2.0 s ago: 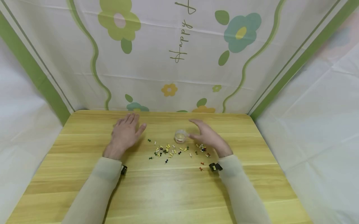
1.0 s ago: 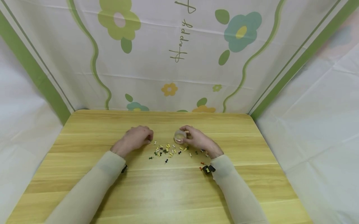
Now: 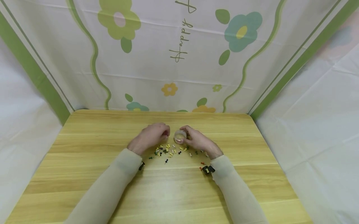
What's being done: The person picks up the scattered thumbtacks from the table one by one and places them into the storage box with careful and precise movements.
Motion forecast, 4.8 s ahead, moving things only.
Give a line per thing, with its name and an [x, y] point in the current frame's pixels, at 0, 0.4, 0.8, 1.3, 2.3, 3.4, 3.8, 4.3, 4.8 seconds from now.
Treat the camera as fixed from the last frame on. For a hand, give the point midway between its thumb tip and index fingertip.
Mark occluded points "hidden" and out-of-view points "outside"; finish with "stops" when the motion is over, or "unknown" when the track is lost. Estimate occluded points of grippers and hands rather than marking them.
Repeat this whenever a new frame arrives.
white thumbtack: hidden hidden hidden hidden [156, 143] [169, 138] [176, 136] hidden hidden
left hand: [167, 137] [175, 136] [179, 137] [173, 136] [155, 143] [168, 139] [175, 136] [178, 136] [174, 137]

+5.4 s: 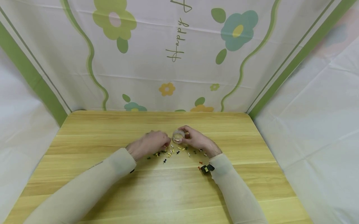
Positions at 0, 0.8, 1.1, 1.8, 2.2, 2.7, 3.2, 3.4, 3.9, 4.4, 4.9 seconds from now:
yellow thumbtack: [168, 145] [170, 145] [172, 140] [176, 135] [178, 136] hidden hidden hidden hidden hidden hidden
yellow thumbtack: hidden hidden hidden hidden hidden hidden hidden hidden hidden [168, 146] [171, 140]
left hand: [165, 150] [168, 151] [170, 145] [176, 138] [176, 138] [170, 145] [164, 153] [164, 153] [164, 153] [165, 151] [170, 144]

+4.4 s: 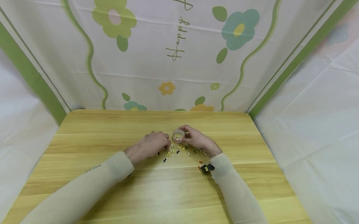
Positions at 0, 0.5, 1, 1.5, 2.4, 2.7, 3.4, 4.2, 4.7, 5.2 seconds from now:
yellow thumbtack: [168, 146] [172, 139] [174, 136] [177, 136] hidden hidden hidden hidden hidden hidden
red thumbtack: hidden hidden hidden hidden hidden hidden [169, 142] [174, 133] [176, 133] [177, 135]
left hand: [165, 150] [170, 143] [173, 137] [177, 137] [167, 147] [164, 149] [167, 147] [174, 135] [176, 135] [169, 141]

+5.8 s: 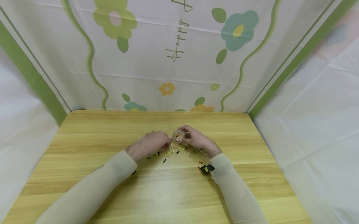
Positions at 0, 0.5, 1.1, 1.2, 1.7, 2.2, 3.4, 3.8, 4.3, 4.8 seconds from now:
black thumbtack: hidden hidden [171, 143] [172, 140] [177, 136] [178, 136] [178, 138] [178, 138] [178, 138] hidden
yellow thumbtack: hidden hidden hidden hidden hidden hidden hidden [162, 145] [170, 138] [176, 135]
left hand: [165, 151] [164, 152] [169, 148] [170, 146] [175, 138] [177, 137] [160, 145] [160, 145] [169, 140] [176, 138]

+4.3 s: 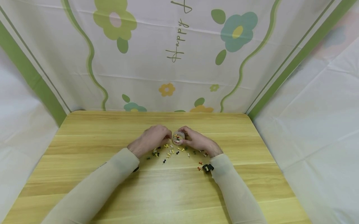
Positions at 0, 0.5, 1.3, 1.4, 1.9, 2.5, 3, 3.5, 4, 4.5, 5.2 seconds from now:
yellow thumbtack: hidden hidden hidden hidden hidden [160, 148] [166, 145] [172, 138] [178, 136] hidden hidden
left hand: [169, 141] [176, 138] [174, 140] [172, 141] [164, 147] [160, 149] [164, 147] [171, 141] [176, 137] [175, 137] [162, 145]

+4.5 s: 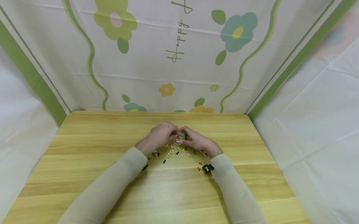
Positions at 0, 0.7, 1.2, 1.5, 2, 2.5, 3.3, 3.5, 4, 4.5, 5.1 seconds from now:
yellow thumbtack: hidden hidden hidden [155, 150] [159, 148] [168, 141] [176, 136] [177, 137] hidden hidden hidden
left hand: [175, 137] [162, 145] [155, 150] [154, 152] [158, 149] [166, 144] [175, 139] [176, 139] [174, 143] [164, 149] [156, 153]

